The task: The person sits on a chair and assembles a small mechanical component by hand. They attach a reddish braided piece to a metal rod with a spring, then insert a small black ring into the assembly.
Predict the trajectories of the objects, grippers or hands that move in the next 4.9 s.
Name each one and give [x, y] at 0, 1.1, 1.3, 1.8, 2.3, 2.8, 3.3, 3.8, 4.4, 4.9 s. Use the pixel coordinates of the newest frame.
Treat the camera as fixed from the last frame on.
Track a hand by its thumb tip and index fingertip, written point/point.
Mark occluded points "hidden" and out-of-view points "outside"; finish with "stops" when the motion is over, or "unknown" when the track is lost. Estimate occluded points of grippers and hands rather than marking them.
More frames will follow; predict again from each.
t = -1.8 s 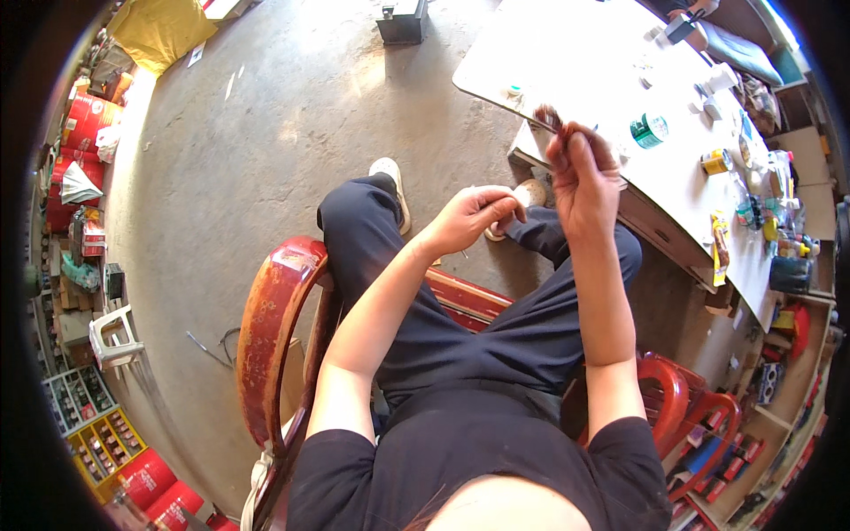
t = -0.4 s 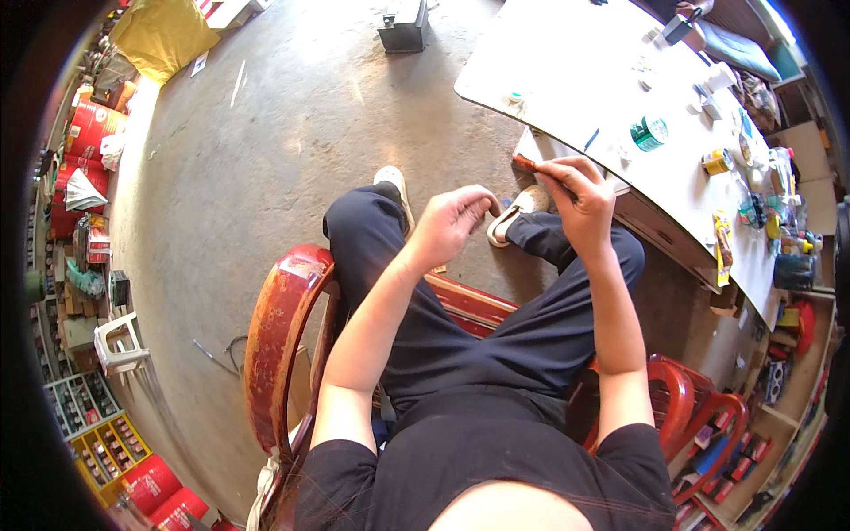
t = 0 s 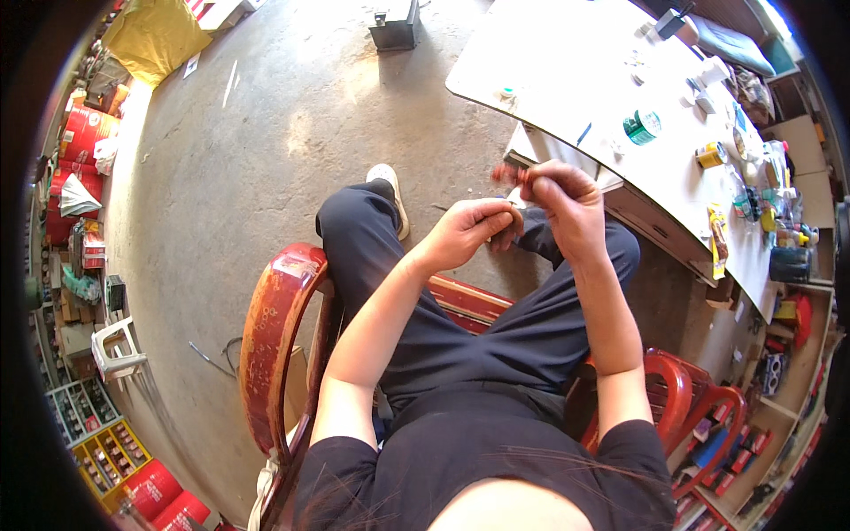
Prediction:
metal motor rotor with threaded shaft: [502, 228] [480, 200] [506, 215] [496, 232] [446, 226] [467, 235] [476, 240] [486, 245] [496, 232] [506, 220]
reddish copper wire bundle: [513, 175] [526, 229] [512, 155] [527, 188] [508, 252] [493, 243] [495, 234] [536, 166] [534, 256] [558, 145]
left hand: [510, 218]/[516, 232] [489, 189]/[494, 204] [503, 206]/[508, 223] [494, 221]/[502, 234] [459, 186]/[464, 202] [485, 195]/[487, 209] [494, 219]/[496, 230] [501, 225]/[507, 235] [508, 212]/[507, 217] [521, 238]/[529, 220]
right hand: [534, 186]/[531, 171] [549, 214]/[542, 204] [533, 166]/[529, 157] [550, 189]/[541, 180] [530, 233]/[524, 231] [513, 225]/[508, 221] [513, 227]/[507, 224] [547, 181]/[551, 165] [552, 250]/[555, 237] [578, 165]/[582, 159]

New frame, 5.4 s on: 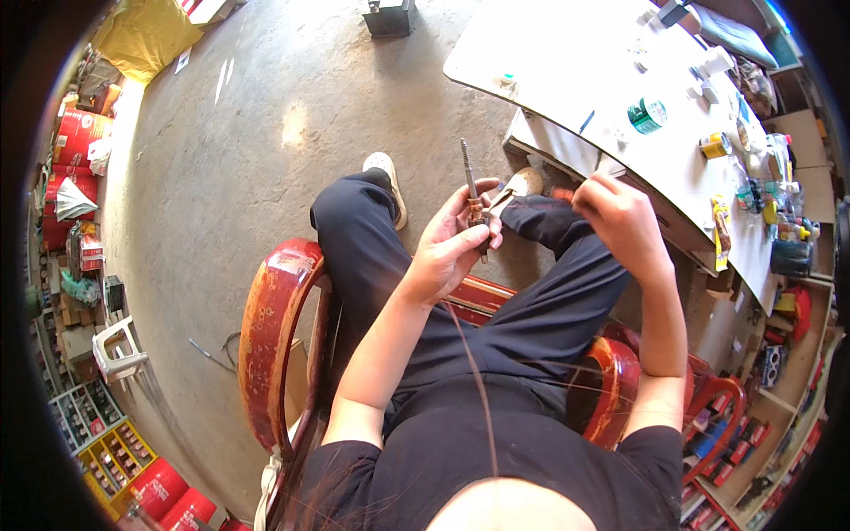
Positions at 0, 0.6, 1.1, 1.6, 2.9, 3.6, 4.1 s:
metal motor rotor with threaded shaft: [475, 212] [485, 216] [498, 231] [478, 232] [480, 230] [458, 215] [470, 169]
reddish copper wire bundle: [568, 196] [569, 146] [538, 303] [541, 246] [535, 200] [489, 214] [496, 197]
left hand: [490, 231]/[494, 182] [503, 239]/[496, 194] [489, 248]/[497, 207] [459, 237]/[484, 213] [473, 242]/[469, 211] [458, 230]/[463, 199] [459, 176]/[476, 166]
right hand: [584, 210]/[587, 205] [580, 172]/[591, 167] [563, 305]/[570, 281] [566, 256]/[567, 234] [540, 223]/[559, 229] [512, 239]/[519, 233] [581, 145]/[586, 135]

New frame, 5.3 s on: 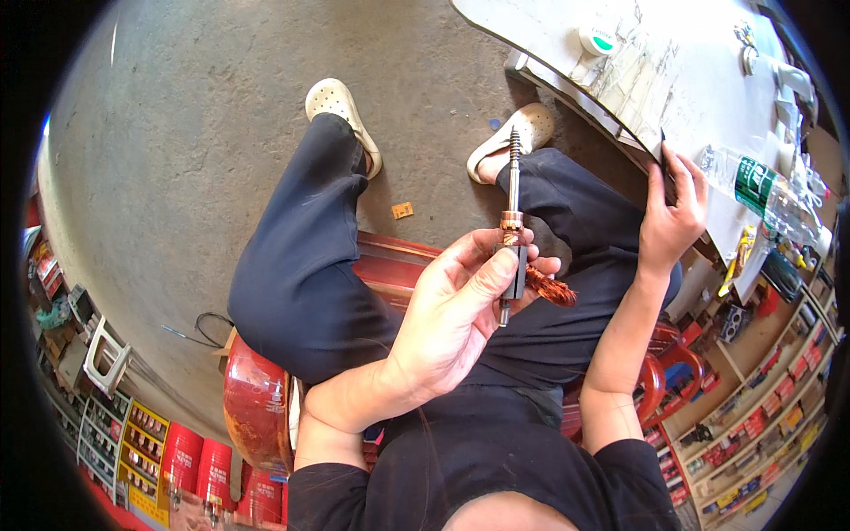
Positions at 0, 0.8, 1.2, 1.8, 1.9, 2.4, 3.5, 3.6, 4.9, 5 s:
metal motor rotor with threaded shaft: [511, 232] [515, 233] [514, 233] [512, 231] [510, 230] [498, 223] [495, 221] [493, 221] [488, 200] [487, 201]
reddish copper wire bundle: [547, 285] [546, 287] [543, 285] [543, 280] [539, 276] [524, 266] [523, 274] [523, 273] hidden hidden
small flat black blade: [664, 147] [541, 237] [533, 236] [532, 236] [529, 236] [516, 229] [511, 225] [508, 226] hidden hidden
left hand: [502, 255]/[520, 232] [510, 258]/[525, 239] [514, 260]/[519, 237] [513, 257]/[514, 230] [514, 257]/[513, 234] [510, 245]/[504, 225] [514, 243]/[500, 222] [512, 243]/[499, 222] [494, 205]/[495, 205] [497, 202]/[494, 201]
right hand: [654, 166]/[668, 148] [558, 245]/[560, 232] [551, 247]/[553, 230] [555, 245]/[554, 233] [550, 246]/[552, 233] [536, 238]/[538, 225] [528, 233]/[530, 223] [528, 233]/[529, 223] [521, 226]/[521, 210] [520, 222]/[521, 209]

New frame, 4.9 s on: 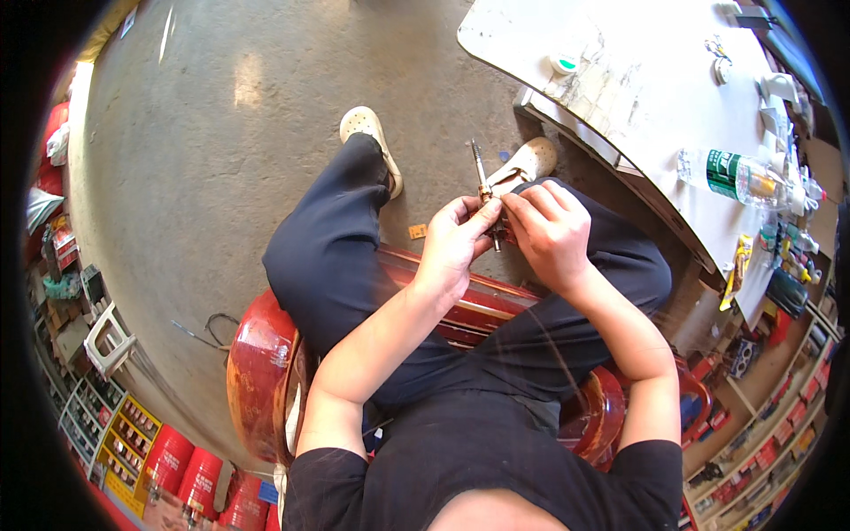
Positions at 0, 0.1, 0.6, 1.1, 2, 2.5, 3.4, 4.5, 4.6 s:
metal motor rotor with threaded shaft: [487, 198] [487, 199] [494, 204] [502, 205] [496, 207] [497, 204] [510, 203] [511, 197] [509, 196]
reddish copper wire bundle: hidden hidden hidden [513, 244] [508, 251] [510, 248] [528, 250] [540, 237] [536, 228]
small flat black blade: hidden hidden [510, 210] hidden hidden hidden hidden [652, 122] [652, 122]
left hand: [492, 200]/[494, 203] [494, 198]/[494, 201] [503, 213]/[499, 207] [507, 216]/[505, 210] [502, 214]/[501, 215] [498, 207]/[500, 211] [492, 207]/[512, 211] [495, 210]/[522, 193] [493, 208]/[515, 188]
right hand: [515, 217]/[513, 200] [513, 214]/[513, 201] [517, 213]/[518, 205] [521, 215]/[520, 211] [522, 221]/[519, 210] [520, 227]/[518, 209] [534, 216]/[534, 203] [556, 193]/[547, 212] [535, 208]/[521, 243]

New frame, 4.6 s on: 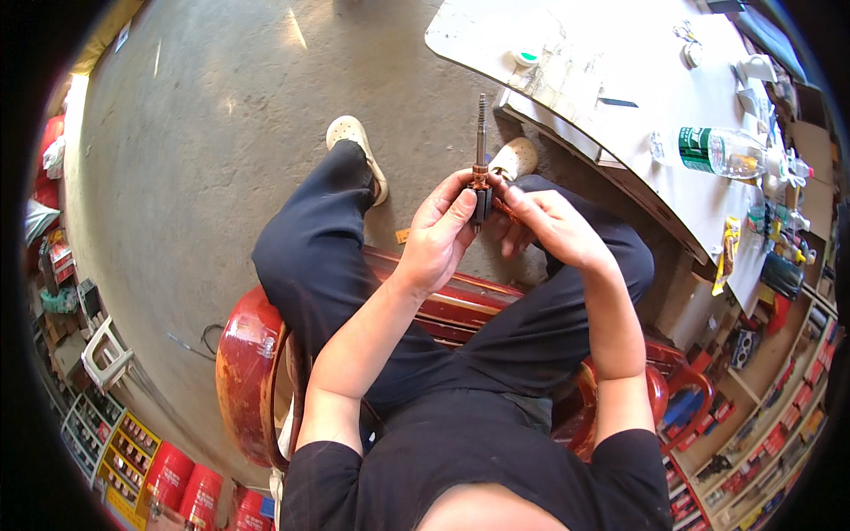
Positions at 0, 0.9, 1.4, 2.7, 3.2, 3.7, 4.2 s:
metal motor rotor with threaded shaft: [479, 182] [450, 186] [464, 212] [477, 221] [476, 193] [494, 196] [488, 201]
reddish copper wire bundle: [509, 212] [550, 203] [532, 201] hidden [551, 190] [582, 95] [580, 96]
left hand: [464, 194]/[486, 175] [480, 189]/[487, 175] [502, 216]/[501, 210] [507, 242]/[507, 232] [483, 204]/[509, 200] [503, 238]/[521, 184] [503, 253]/[487, 200]
right hand: [507, 193]/[497, 230] [562, 200]/[540, 231] [525, 203]/[523, 203] [533, 239]/[518, 219] [554, 199]/[553, 174] [587, 104]/[602, 90] [619, 123]/[623, 116]

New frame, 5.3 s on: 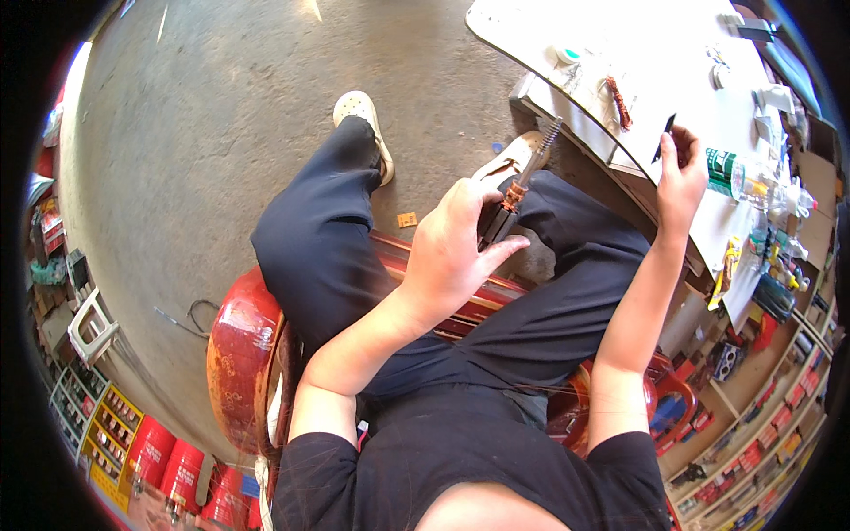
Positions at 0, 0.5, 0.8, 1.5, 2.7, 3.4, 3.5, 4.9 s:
small flat black blade: [664, 137] [561, 223] [550, 224] [556, 227] [534, 224] stops
left hand: [520, 241]/[497, 196] [527, 250]/[514, 201] [521, 241]/[521, 203] [485, 208]/[524, 200] [505, 215]/[531, 208] [503, 211]/[529, 228] [500, 209]/[518, 241] [497, 211]/[527, 225]
right hand: [666, 134]/[671, 129] [567, 228]/[568, 218] [553, 242]/[552, 232] [559, 241]/[553, 235] [546, 237]/[542, 237] [544, 238]/[543, 230] [543, 238]/[544, 228] [548, 233]/[552, 222]

